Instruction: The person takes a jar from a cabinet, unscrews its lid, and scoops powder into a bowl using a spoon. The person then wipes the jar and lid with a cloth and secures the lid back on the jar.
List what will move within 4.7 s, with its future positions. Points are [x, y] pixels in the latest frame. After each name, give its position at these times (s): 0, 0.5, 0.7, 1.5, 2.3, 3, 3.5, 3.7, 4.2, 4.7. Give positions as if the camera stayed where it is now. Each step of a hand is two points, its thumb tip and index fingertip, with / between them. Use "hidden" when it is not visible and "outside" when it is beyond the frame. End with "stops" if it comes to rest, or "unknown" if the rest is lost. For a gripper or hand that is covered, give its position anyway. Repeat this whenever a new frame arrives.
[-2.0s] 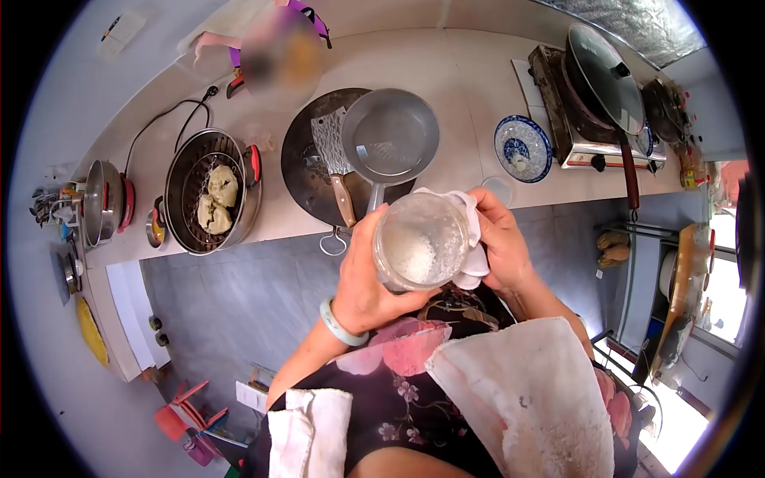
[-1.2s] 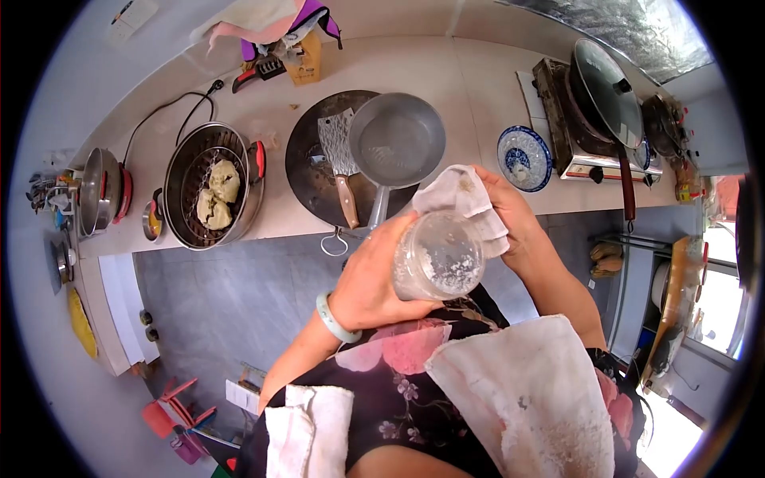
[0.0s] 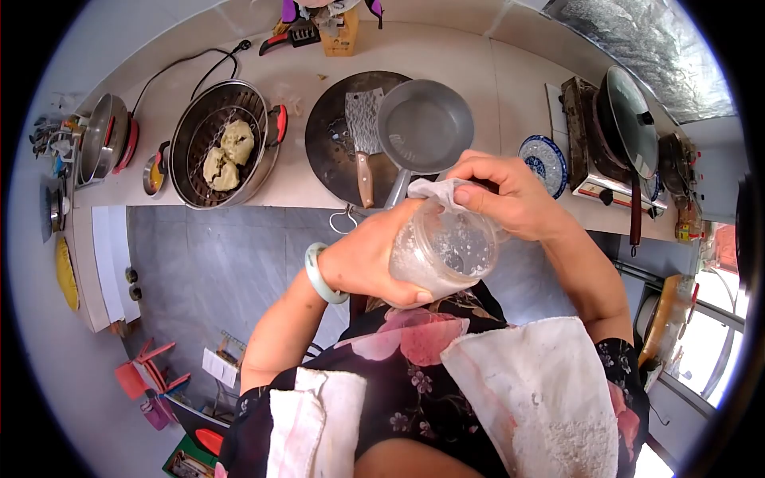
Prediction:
clear jar of white powder: [443, 249] [423, 249] [425, 217] [400, 192] [419, 213] [352, 194] [343, 205] [345, 208] [360, 202] [392, 223]
small white wiping cloth: [438, 190] [467, 194] [494, 216] [468, 201] [473, 175] [453, 204] [492, 200] [490, 188] [481, 144] [484, 162]
left hand: [425, 300]/[439, 214] [391, 256]/[441, 204] [346, 222]/[397, 176] [378, 229]/[365, 172] [348, 218]/[406, 208] [303, 213]/[354, 189] [291, 225]/[347, 194] [289, 229]/[345, 198] [296, 232]/[344, 194] [339, 239]/[368, 211]
right hand: [457, 196]/[449, 194] [454, 195]/[450, 192] [464, 173]/[464, 173] [453, 161]/[449, 164] [436, 149]/[428, 149] [446, 174]/[436, 185] [500, 174]/[489, 175] [500, 168]/[493, 165] [467, 165]/[472, 152] [503, 224]/[531, 209]

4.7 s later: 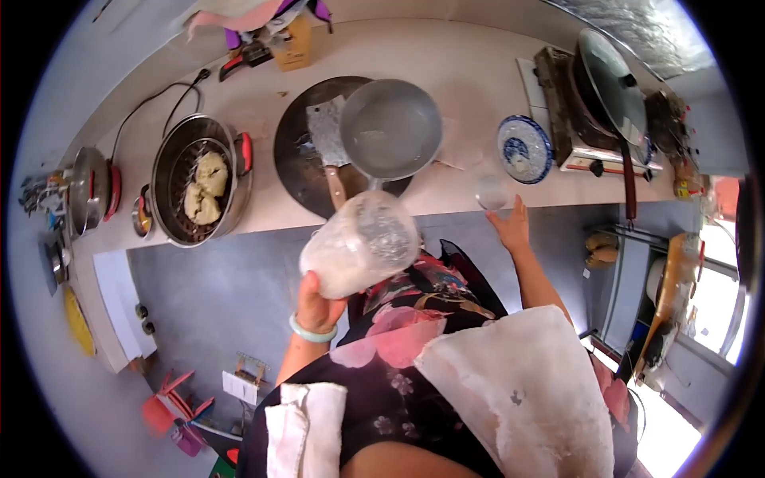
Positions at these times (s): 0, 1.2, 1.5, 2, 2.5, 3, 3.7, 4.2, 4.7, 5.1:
clear jar of white powder: [360, 244] [288, 274] [269, 294] [265, 333] [299, 386] [242, 396] [197, 396] [200, 395] [197, 390] [194, 393]
silver jar lid: [493, 191] [319, 264] [298, 288] [282, 326] [326, 385] [270, 388] [215, 394] [218, 396] [212, 389] [205, 389]
left hand: [305, 272]/[337, 232] [262, 295]/[270, 247] [242, 298]/[261, 268] [233, 331]/[266, 318] [284, 402]/[272, 362] [245, 413]/[216, 374] [190, 407]/[185, 375] [196, 407]/[184, 372] [195, 405]/[181, 370] [205, 410]/[171, 377]
right hand: [490, 214]/[517, 193] [322, 300]/[319, 222] [298, 321]/[299, 252] [279, 346]/[276, 289] [317, 390]/[311, 357] [254, 384]/[259, 366] [207, 404]/[213, 371] [210, 408]/[212, 373] [200, 395]/[206, 368] [197, 397]/[199, 370]

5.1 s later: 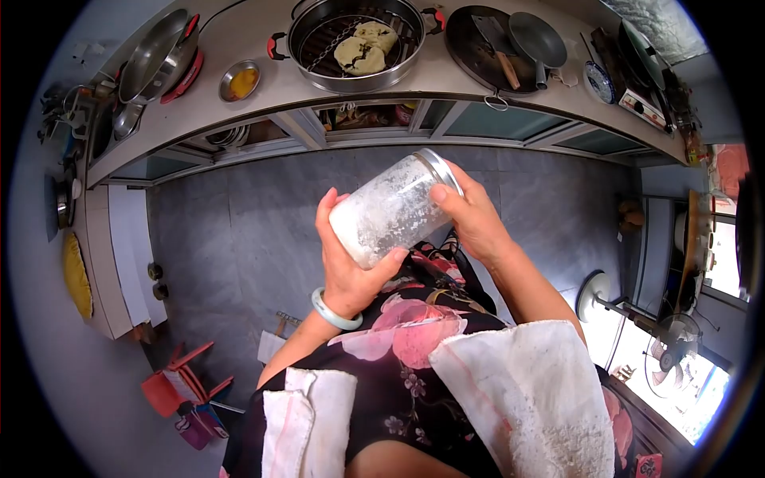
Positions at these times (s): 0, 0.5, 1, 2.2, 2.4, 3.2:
clear jar of white powder: [392, 209] [394, 221] [394, 234] [376, 217] [355, 217] [329, 212]
silver jar lid: [442, 179] [443, 188] [442, 206] [423, 194] [406, 199] [349, 185]
left hand: [402, 252]/[331, 191] [327, 238]/[363, 200] [378, 269]/[357, 215] [357, 237]/[327, 196] [313, 231]/[309, 195] [299, 228]/[305, 213]
right hand: [431, 189]/[420, 160] [440, 230]/[429, 151] [453, 206]/[424, 165] [423, 173]/[403, 171] [409, 191]/[392, 191] [338, 182]/[337, 169]

